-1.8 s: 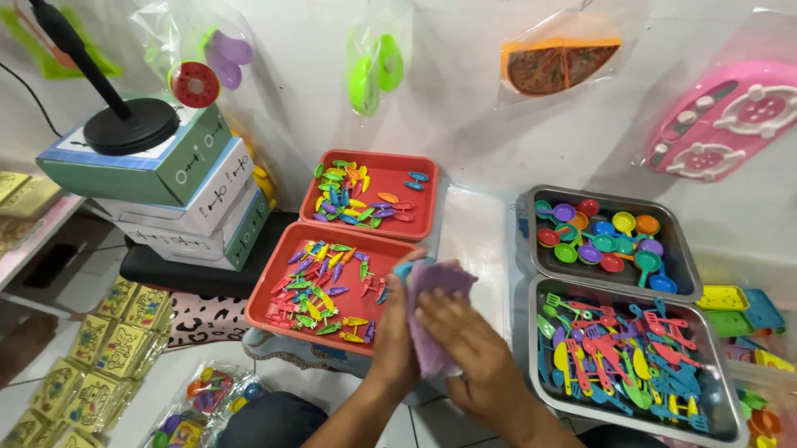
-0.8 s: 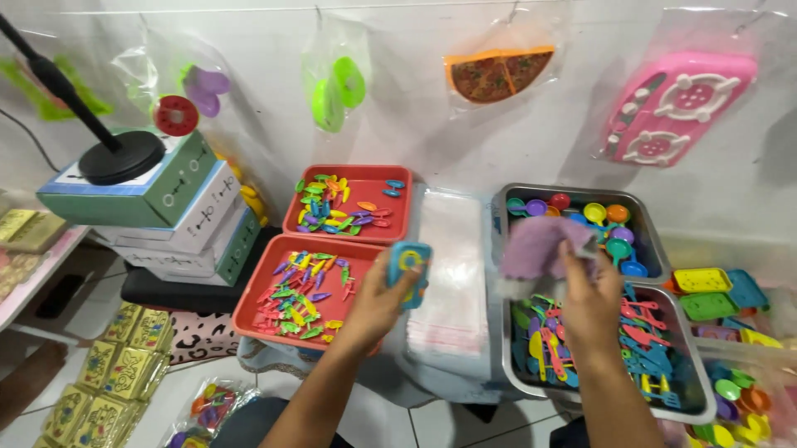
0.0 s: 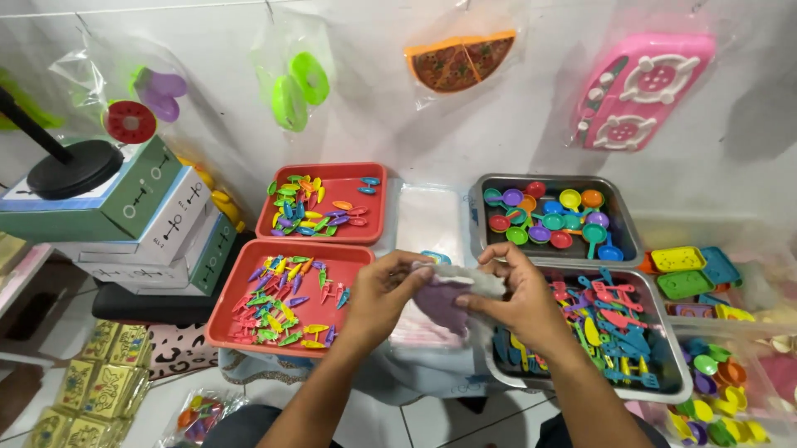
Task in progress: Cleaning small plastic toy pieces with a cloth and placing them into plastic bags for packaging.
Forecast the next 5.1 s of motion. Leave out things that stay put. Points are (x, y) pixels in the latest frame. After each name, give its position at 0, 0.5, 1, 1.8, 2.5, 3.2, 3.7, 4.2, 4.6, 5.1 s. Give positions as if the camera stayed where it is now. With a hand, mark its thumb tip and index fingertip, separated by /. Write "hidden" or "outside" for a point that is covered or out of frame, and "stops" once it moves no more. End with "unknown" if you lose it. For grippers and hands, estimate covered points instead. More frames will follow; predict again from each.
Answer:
purple cleaning cloth: (450, 296) (436, 301) (430, 316) (421, 318) (433, 292) (371, 307) (338, 257) (392, 257) (403, 283) (418, 303)
small green toy pot: hidden hidden hidden hidden hidden hidden hidden (642, 301) (414, 260) (430, 302)
left hand: (432, 274)/(435, 260) (419, 289)/(413, 272) (412, 328)/(412, 300) (425, 327)/(426, 282) outside/(455, 423) (346, 312)/(331, 316) (307, 256)/(317, 244) (372, 272)/(377, 265) (363, 274)/(417, 265) (418, 297)/(434, 286)
right hand: (461, 304)/(481, 262) (437, 307)/(455, 273) (446, 310)/(451, 304) (430, 335)/(431, 314) (446, 296)/(452, 284) (576, 334)/(576, 294) (679, 394)/(686, 400) (641, 325)/(669, 290) (404, 285)/(415, 250) (428, 320)/(426, 285)

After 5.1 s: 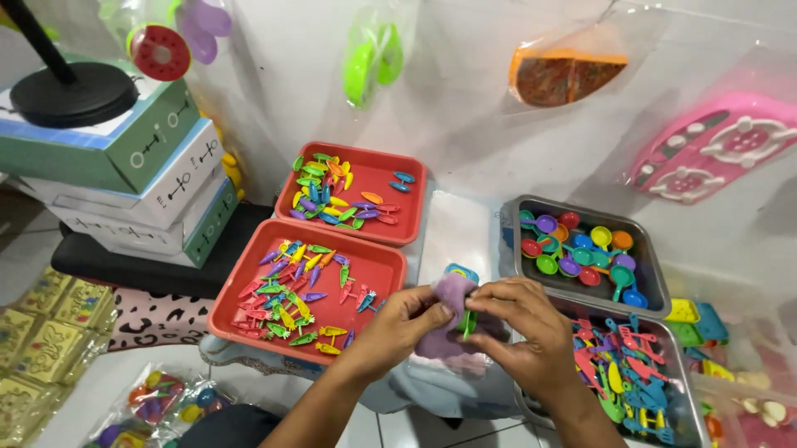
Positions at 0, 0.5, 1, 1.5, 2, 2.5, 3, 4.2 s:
purple cleaning cloth: (450, 321) (451, 337) (467, 318) (475, 326) (469, 343) (453, 320) (465, 327) (452, 328)
small green toy pot: (468, 324) (465, 337) (478, 306) (491, 297) (489, 299) (486, 300) (484, 302) hidden
left hand: (448, 314)/(463, 304) (454, 331)/(457, 302) (467, 337)/(469, 300) (460, 318)/(469, 305) (467, 333)/(456, 292) (448, 298)/(461, 309) (459, 317)/(464, 307) (450, 315)/(452, 285)
right hand: (461, 342)/(469, 306) (456, 358)/(470, 313) (468, 323)/(479, 302) (501, 289)/(488, 294) (466, 313)/(460, 324) (458, 329)/(472, 284) (485, 305)/(499, 302) (469, 315)/(463, 285)

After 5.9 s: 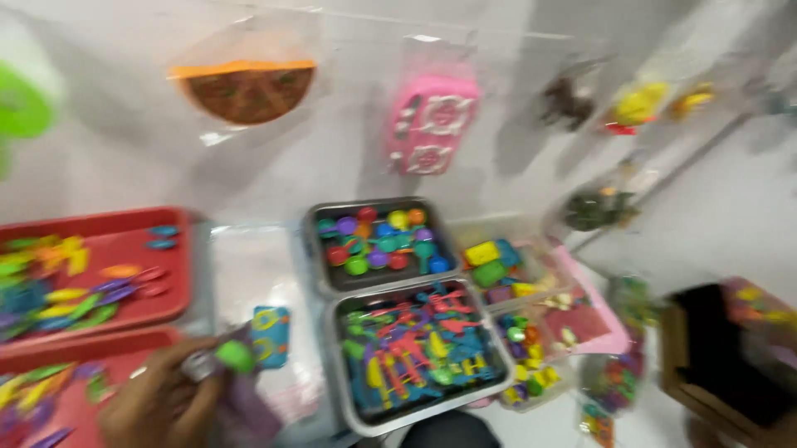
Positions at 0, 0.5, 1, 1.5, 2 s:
purple cleaning cloth: (242, 392) (246, 422) (244, 390) (240, 386) (243, 413)
small green toy pot: (235, 357) (231, 375) (234, 368) (239, 369) (251, 364)
left hand: (222, 379)/(208, 348) (216, 392)/(212, 374) (231, 393)/(219, 360) (232, 394)/(210, 356) (235, 385)/(228, 382)
right hand: outside/(373, 426) (255, 402)/(241, 364) (259, 387)/(239, 362) (257, 381)/(240, 357) (268, 378)/(253, 356)

